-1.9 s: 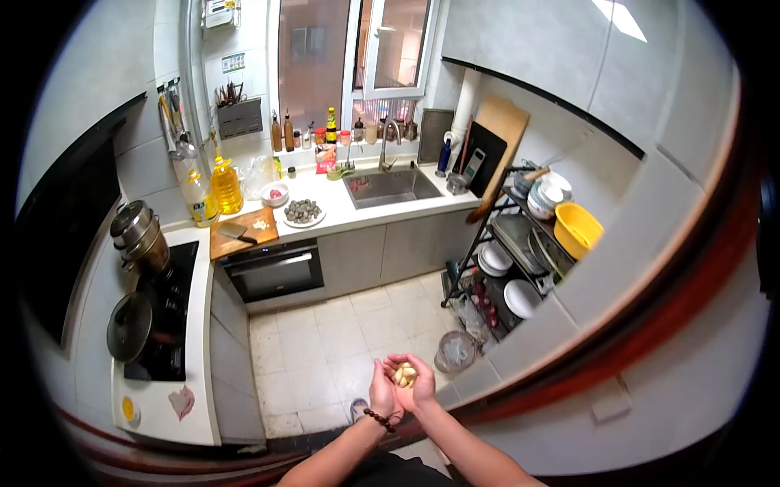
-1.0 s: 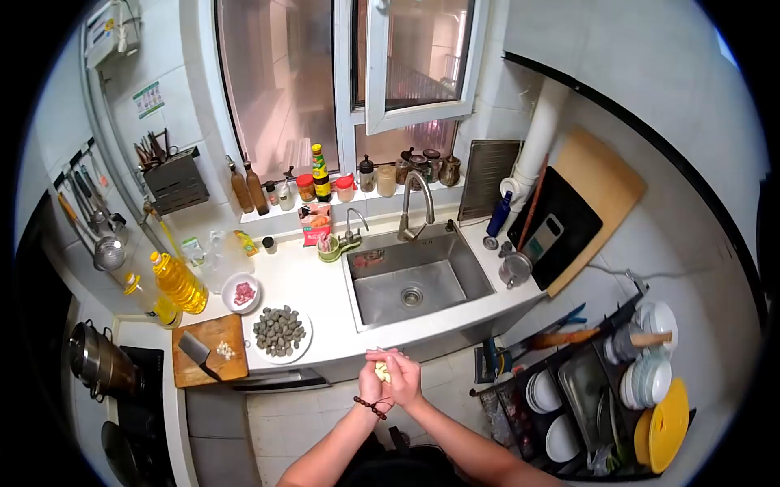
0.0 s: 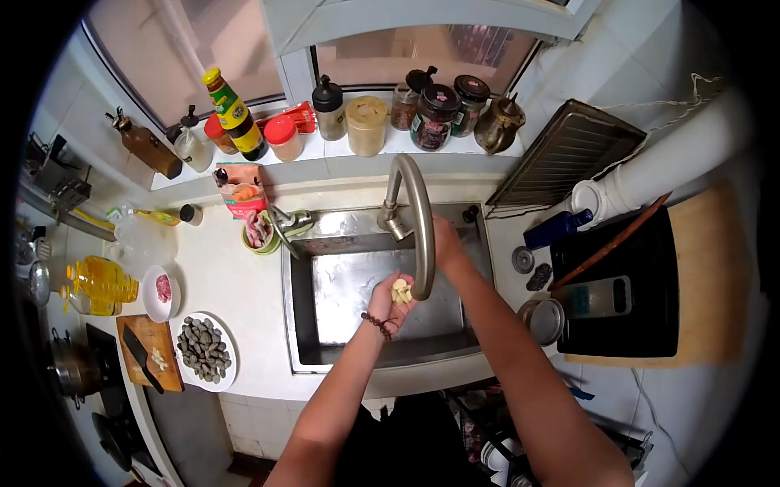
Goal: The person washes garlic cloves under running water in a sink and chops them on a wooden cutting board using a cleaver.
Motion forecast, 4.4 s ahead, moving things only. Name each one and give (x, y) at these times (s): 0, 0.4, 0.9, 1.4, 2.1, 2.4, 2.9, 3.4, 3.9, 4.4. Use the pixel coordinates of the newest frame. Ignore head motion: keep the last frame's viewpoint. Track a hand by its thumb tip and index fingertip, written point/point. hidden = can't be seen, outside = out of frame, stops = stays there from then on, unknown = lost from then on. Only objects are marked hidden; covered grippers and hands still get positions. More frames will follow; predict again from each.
left hand: (397, 272)/(407, 279) (403, 259)/(414, 269) (401, 262)/(412, 275) (405, 264)/(412, 274) (407, 287)/(411, 267) (402, 279)/(400, 254) (380, 261)/(395, 261) (373, 260)/(392, 252) (388, 261)/(401, 255) (403, 269)/(407, 261)
right hand: (421, 227)/(423, 229) (422, 225)/(424, 229) (423, 227)/(423, 232) (422, 253)/(411, 254) (415, 258)/(387, 259) (406, 257)/(389, 257) (388, 261)/(381, 270) (404, 261)/(388, 259) (389, 269)/(384, 260) (410, 265)/(402, 255)

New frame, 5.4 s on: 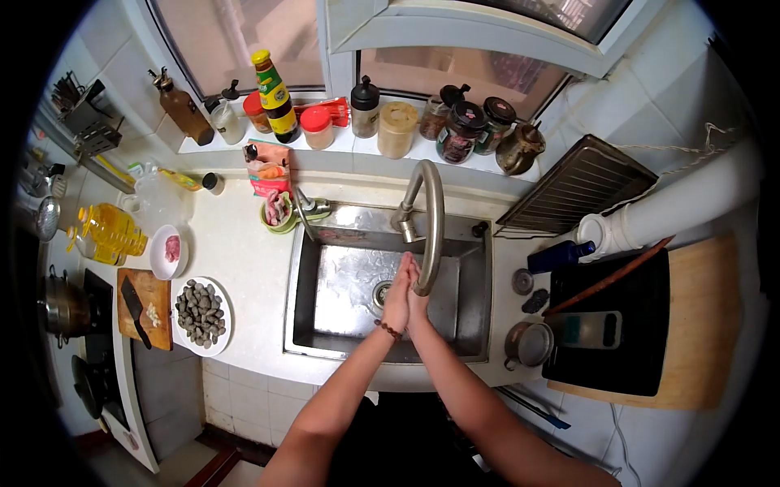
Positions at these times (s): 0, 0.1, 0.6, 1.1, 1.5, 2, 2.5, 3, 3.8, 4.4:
left hand: (390, 268)/(402, 260) (393, 270)/(402, 262) (375, 258)/(403, 246) (377, 265)/(400, 250) (388, 264)/(405, 251) (394, 264)/(407, 256) (398, 270)/(413, 267) (394, 264)/(409, 273) (410, 269)/(417, 284) (386, 288)/(395, 294)
right hand: (406, 267)/(400, 263) (403, 266)/(399, 261) (412, 268)/(405, 256) (406, 261)/(399, 250) (409, 260)/(404, 250) (405, 256)/(405, 248) (410, 257)/(401, 251) (442, 237)/(435, 237) (414, 278)/(412, 271) (390, 298)/(379, 293)

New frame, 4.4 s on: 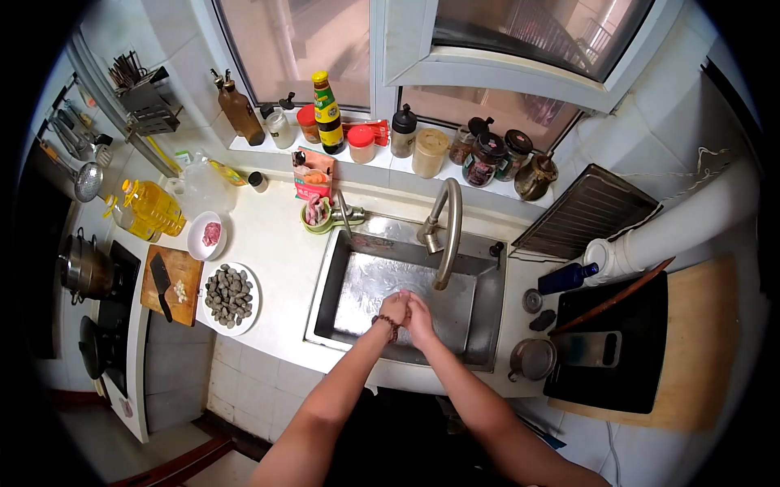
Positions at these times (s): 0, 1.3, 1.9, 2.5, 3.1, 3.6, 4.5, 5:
peeled garlic cloves: hidden (198, 374) (144, 340) (147, 310) (151, 284) (155, 283) (144, 276) (161, 276)
left hand: (407, 289)/(415, 297) (194, 360)/(198, 370) (140, 328)/(143, 333) (151, 285)/(154, 288) (147, 287)/(149, 276) (151, 294)/(149, 275) (145, 290)/(143, 261) (162, 275)/(161, 265)
right hand: (410, 298)/(401, 293) (226, 340)/(228, 331) (155, 320)/(162, 308) (153, 295)/(160, 279) (151, 301)/(157, 292) (149, 303)/(156, 295) (152, 307)/(159, 300) (156, 306)/(163, 301)

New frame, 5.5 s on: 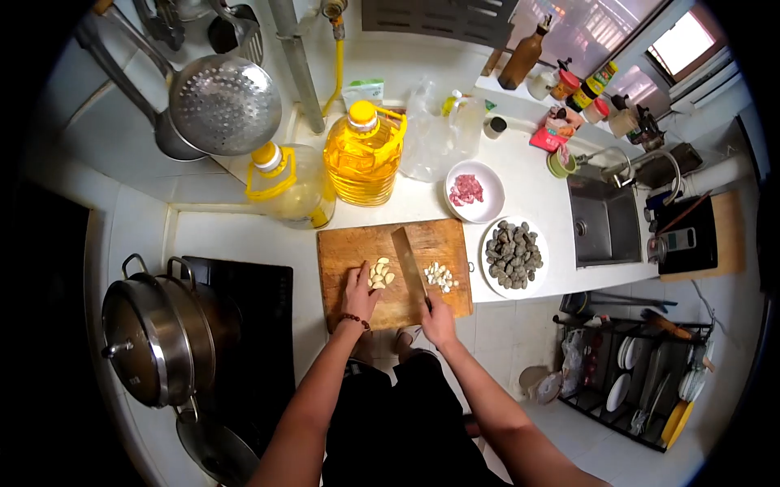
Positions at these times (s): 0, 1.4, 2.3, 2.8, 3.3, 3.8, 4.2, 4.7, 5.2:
cleaver with black handle: (408, 264) (391, 259) (388, 261) (389, 256) (378, 291) (384, 296) (385, 292) (387, 284) (387, 280)
left hand: (380, 289)/(364, 260) (387, 285)/(380, 263) (383, 286)/(377, 274) (380, 284)/(377, 276) (352, 288)/(353, 267) (353, 294)/(360, 286) (356, 295)/(361, 287) (356, 291)/(362, 285) (355, 288)/(362, 281)
right hand: (421, 301)/(423, 294) (406, 293)/(410, 295) (402, 297)/(407, 299) (402, 292)/(408, 294) (409, 306)/(411, 298) (414, 302)/(413, 294) (414, 297)/(419, 294) (417, 294)/(419, 289) (417, 288)/(415, 284)

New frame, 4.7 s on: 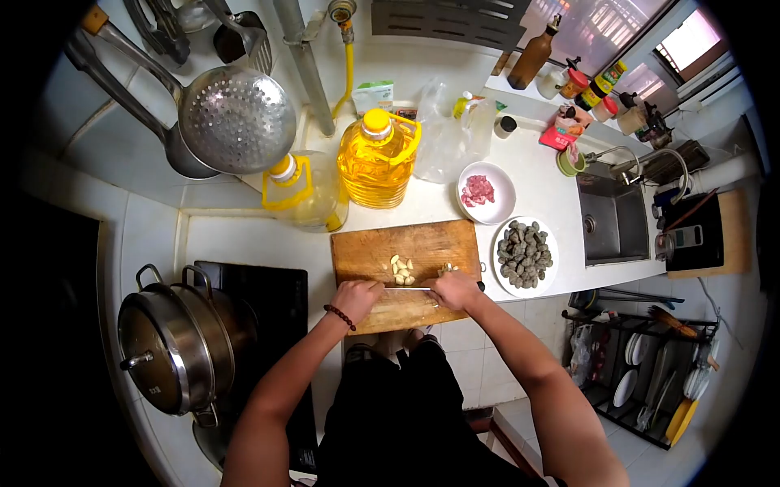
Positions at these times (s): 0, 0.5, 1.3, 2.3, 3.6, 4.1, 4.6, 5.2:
cleaver with black handle: (402, 289) (402, 285) (403, 281) (399, 272) (397, 254) (395, 251) (400, 258) (403, 254)
left hand: (371, 295)/(377, 289) (370, 292)/(377, 285) (367, 290)/(375, 282) (366, 283)/(374, 271) (361, 264)/(369, 255) (362, 258)/(368, 253) (366, 263)/(371, 258) (370, 253)/(375, 253)
right hand: (431, 296)/(432, 291) (431, 291)/(429, 286) (430, 287)/(431, 282) (430, 276)/(435, 275) (424, 257)/(433, 257) (422, 254)/(428, 252) (426, 263)/(435, 263) (430, 264)/(434, 262)

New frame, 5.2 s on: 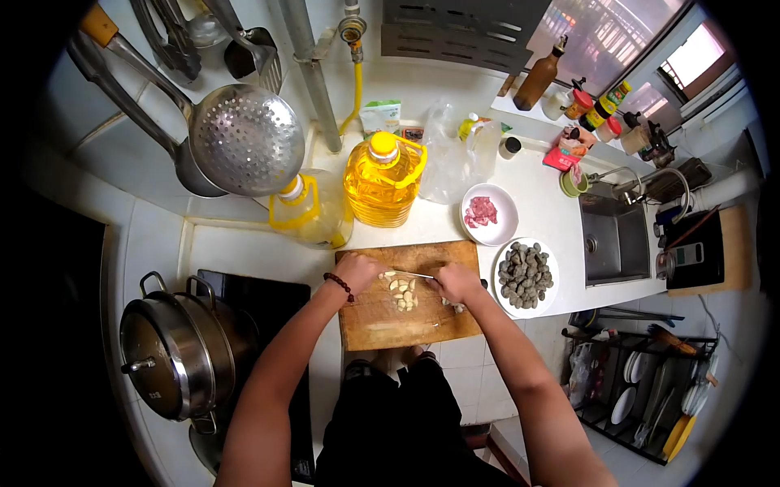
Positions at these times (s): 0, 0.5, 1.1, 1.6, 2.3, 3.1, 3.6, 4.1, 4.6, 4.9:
cleaver with black handle: (406, 273) (412, 261) (419, 286) (418, 286) (410, 287) (394, 292) (401, 295) (395, 291) (392, 290) (400, 285)
left hand: (373, 271)/(378, 270) (373, 267)/(370, 246) (387, 291)/(393, 284) (396, 321)/(391, 308) (391, 323)/(387, 314) (378, 325)/(375, 318) (384, 302)/(381, 297) (376, 301)/(378, 288) (376, 316)/(374, 309) (393, 315)/(390, 306)
right hand: (432, 282)/(436, 281) (432, 292)/(438, 292) (430, 324)/(433, 321) (426, 327)/(429, 324) (420, 328)/(423, 325) (409, 330)/(414, 327) (413, 331)/(418, 329) (407, 329)/(411, 329) (404, 329)/(408, 327) (409, 325)/(413, 325)

